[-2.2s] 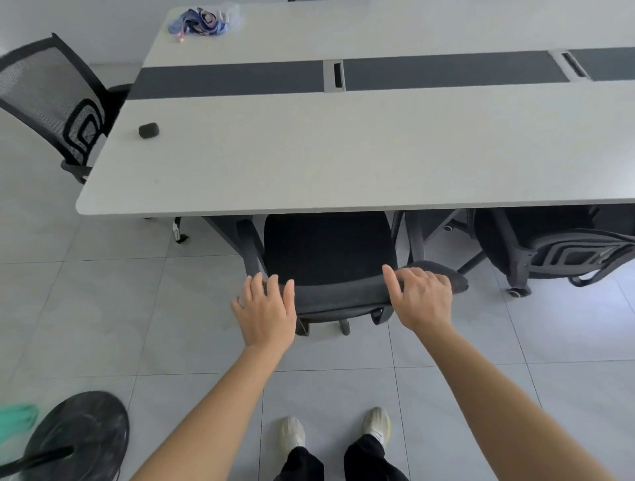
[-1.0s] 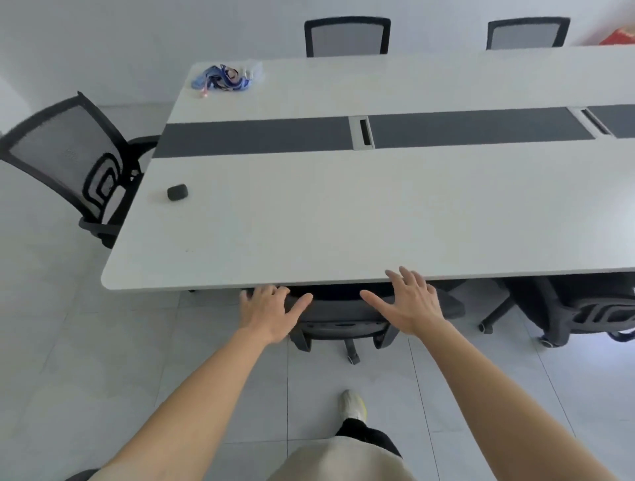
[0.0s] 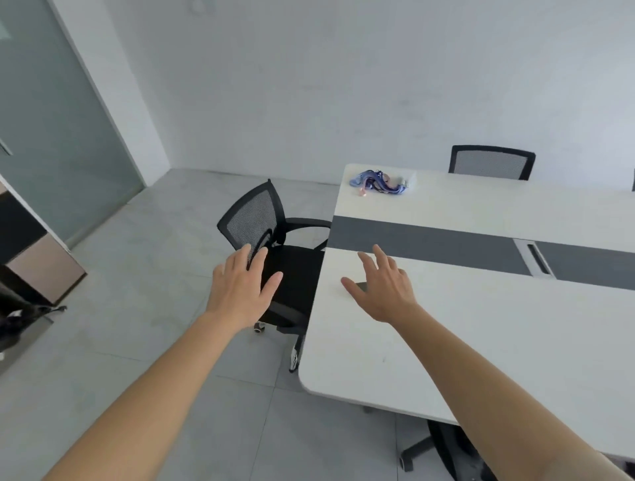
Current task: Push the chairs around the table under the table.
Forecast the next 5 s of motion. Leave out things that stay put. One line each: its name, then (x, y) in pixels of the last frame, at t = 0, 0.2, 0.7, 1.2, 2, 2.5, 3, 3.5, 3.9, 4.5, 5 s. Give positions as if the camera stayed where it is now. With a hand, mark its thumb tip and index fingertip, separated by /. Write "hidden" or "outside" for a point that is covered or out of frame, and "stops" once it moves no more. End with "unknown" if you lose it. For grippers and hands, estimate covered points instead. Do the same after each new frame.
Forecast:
black mesh office chair: (280, 263) (280, 263) (280, 263) (284, 256) (281, 265) (248, 254) (214, 250) (225, 250) (248, 255) (284, 262) (291, 255)
left hand: (275, 272)/(260, 250) (251, 255)/(237, 230) (244, 197)/(244, 183) (276, 182)/(282, 178) (256, 206)/(252, 212) (218, 192)/(210, 193) (183, 190)/(180, 191) (194, 186)/(202, 192) (217, 192)/(228, 196) (256, 196)/(265, 199) (280, 184)/(289, 191)
right hand: (345, 277)/(362, 253) (316, 262)/(333, 244) (292, 206)/(306, 203) (310, 197)/(324, 197) (243, 208)/(235, 223) (194, 191)/(199, 221) (156, 192)/(158, 222) (169, 191)/(178, 217) (196, 196)/(204, 224) (239, 204)/(246, 228) (250, 199)/(260, 224)

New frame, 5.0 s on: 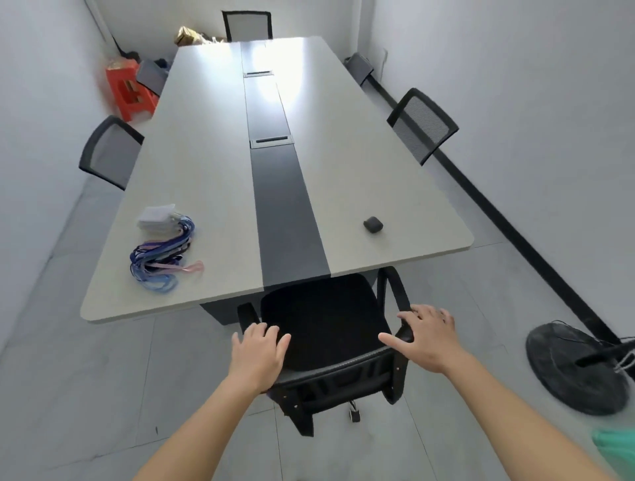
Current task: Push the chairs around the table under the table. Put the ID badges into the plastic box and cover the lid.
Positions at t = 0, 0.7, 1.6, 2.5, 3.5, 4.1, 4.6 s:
black mesh office chair: (327, 342) (353, 308) stops
clear plastic box with black latches: hidden outside outside outside outside (580, 403) (337, 322)
clear plastic lid: hidden outside outside outside outside (624, 413) (351, 321)
left hand: (283, 335)/(277, 327) outside outside outside outside outside (284, 413)/(238, 407)
right hand: (383, 332)/(397, 313) outside outside outside outside outside (400, 277)/(388, 241)

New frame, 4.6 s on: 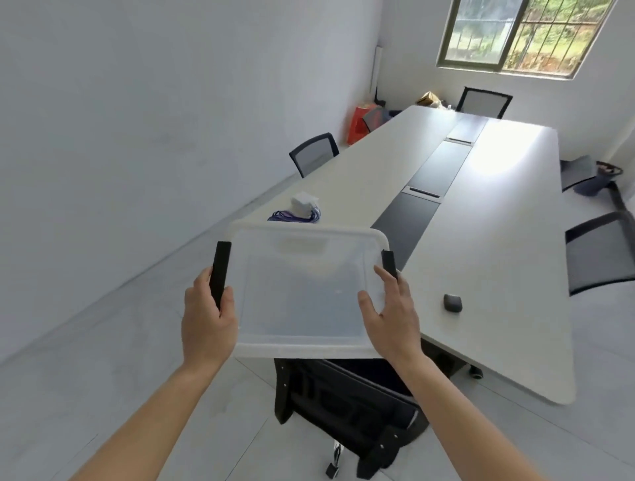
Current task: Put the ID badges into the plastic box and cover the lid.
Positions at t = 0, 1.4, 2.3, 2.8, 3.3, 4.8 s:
clear plastic box with black latches: (306, 293) (319, 144) (355, 185) stops
clear plastic lid: (306, 289) (317, 138) (355, 178) (357, 180) (356, 176) (344, 239)
left hand: (227, 286)/(213, 266) (291, 129)/(293, 120) (333, 171)/(333, 169) (333, 170)/(332, 169) (327, 167)/(328, 168) (323, 227)/(327, 227)
right hand: (361, 291)/(376, 265) (341, 161)/(355, 159) (381, 190)/(392, 195) (392, 198)/(398, 203) (389, 189)/(397, 200) (356, 261)/(372, 273)

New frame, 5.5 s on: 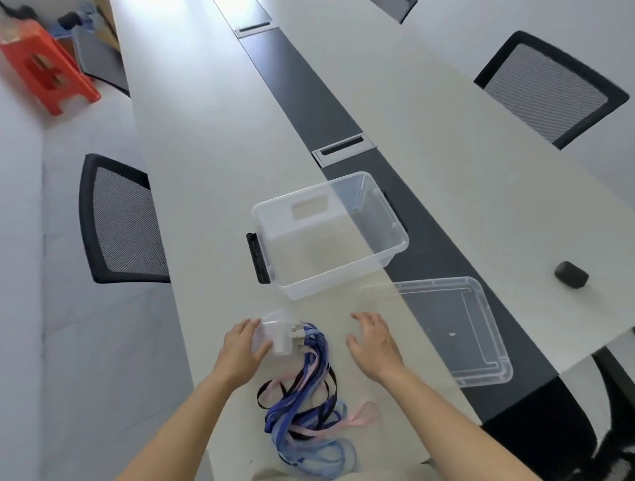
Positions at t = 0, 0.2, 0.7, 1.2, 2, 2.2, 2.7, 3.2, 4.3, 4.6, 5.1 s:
clear plastic box with black latches: (327, 236) (327, 236) (327, 236) (327, 236) (327, 236) (327, 236) (327, 236) (327, 236) (320, 238) (314, 257) (306, 277)
bunch of ID badges with lanyards: (306, 387) (304, 387) (302, 384) (306, 391) (305, 397) (308, 393) (321, 305) (329, 161) (335, 244) (332, 259) (323, 279)
left hand: (270, 338)/(257, 316) (276, 351)/(260, 312) (274, 366)/(265, 310) (287, 387)/(260, 360) (274, 403)/(266, 361) (276, 406)/(263, 363) (288, 326)/(272, 285) (314, 186)/(260, 130) (276, 278)/(260, 260) (263, 301)/(247, 284) (254, 326)/(235, 310)
right hand: (348, 332)/(354, 311) (309, 361)/(331, 333) (314, 378)/(326, 358) (316, 381)/(329, 365) (307, 366)/(305, 340) (315, 350)/(309, 350) (338, 282)/(313, 274) (357, 108)/(352, 94) (347, 227)/(366, 195) (343, 273)/(361, 275) (334, 201)/(329, 196)

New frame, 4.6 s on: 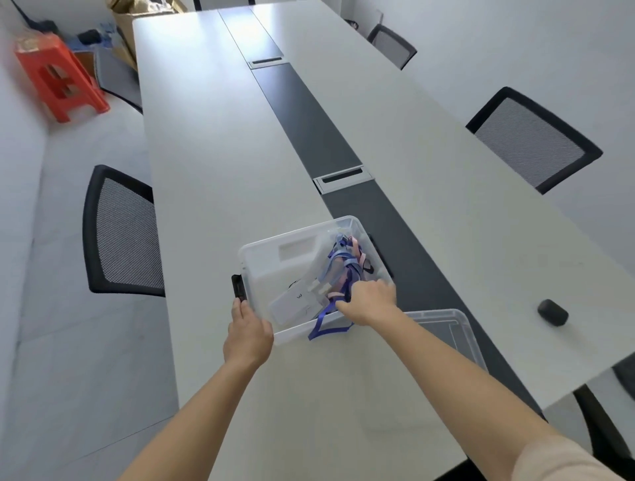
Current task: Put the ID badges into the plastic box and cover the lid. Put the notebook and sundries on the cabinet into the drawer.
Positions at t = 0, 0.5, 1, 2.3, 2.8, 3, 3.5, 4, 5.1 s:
clear plastic box with black latches: (311, 280) (302, 300) (300, 300) (305, 295) (305, 295) (305, 295) (305, 295) (305, 295) hidden
clear plastic lid: (442, 342) (442, 342) (442, 342) (439, 335) (310, 286) (308, 286) (307, 288) (267, 373) hidden
bunch of ID badges with lanyards: (327, 283) (319, 300) (318, 297) (322, 290) (322, 290) (322, 290) (322, 290) (322, 290) hidden
left hand: (259, 320)/(243, 303) (247, 345)/(229, 328) (244, 342)/(226, 326) (380, 349)/(371, 330) (258, 335)/(247, 308) (249, 341)/(242, 314) (250, 327)/(240, 301) (209, 149)/(135, 19) unknown
right hand: (339, 297)/(356, 301) (336, 229)/(333, 224) (347, 312)/(350, 320) (507, 313)/(514, 311) (371, 292)/(371, 278) (364, 293)/(366, 275) (354, 288)/(364, 265) (406, 149)/(517, 2) unknown

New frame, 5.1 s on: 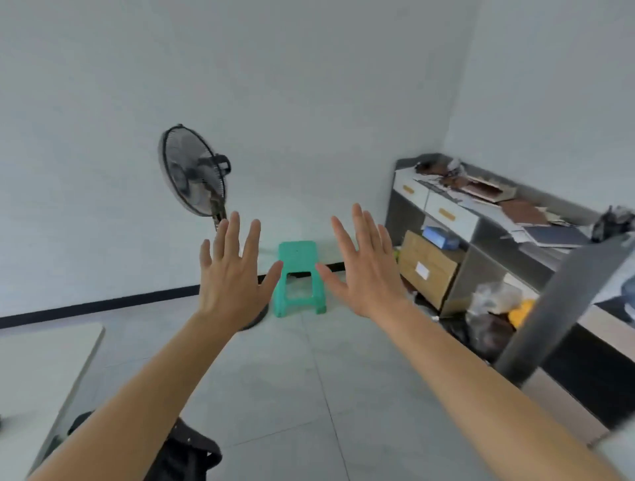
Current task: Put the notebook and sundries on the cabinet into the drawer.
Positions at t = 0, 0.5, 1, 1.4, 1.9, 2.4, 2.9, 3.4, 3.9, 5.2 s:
white drawer with orange handle: (449, 215) (449, 215) (449, 215) (449, 215) (449, 215) (449, 215) (447, 213) (444, 211) (444, 209) (442, 205)
left hand: (278, 261)/(253, 226) (389, 196)/(377, 176) (439, 178)/(435, 164) (452, 167)/(445, 158) (452, 183)/(454, 179) (449, 189)/(452, 191) (450, 191)/(453, 193) (449, 192)/(453, 193) (433, 200)/(435, 203) (452, 190)/(455, 189)
right hand: (320, 262)/(340, 216) (427, 197)/(451, 178) (464, 190)/(484, 177) (473, 178)/(483, 174) (472, 192)/(484, 187) (465, 193)/(466, 197) (451, 212)/(452, 219) (442, 215)/(443, 218) (434, 216)/(435, 219) (482, 203)/(478, 208)

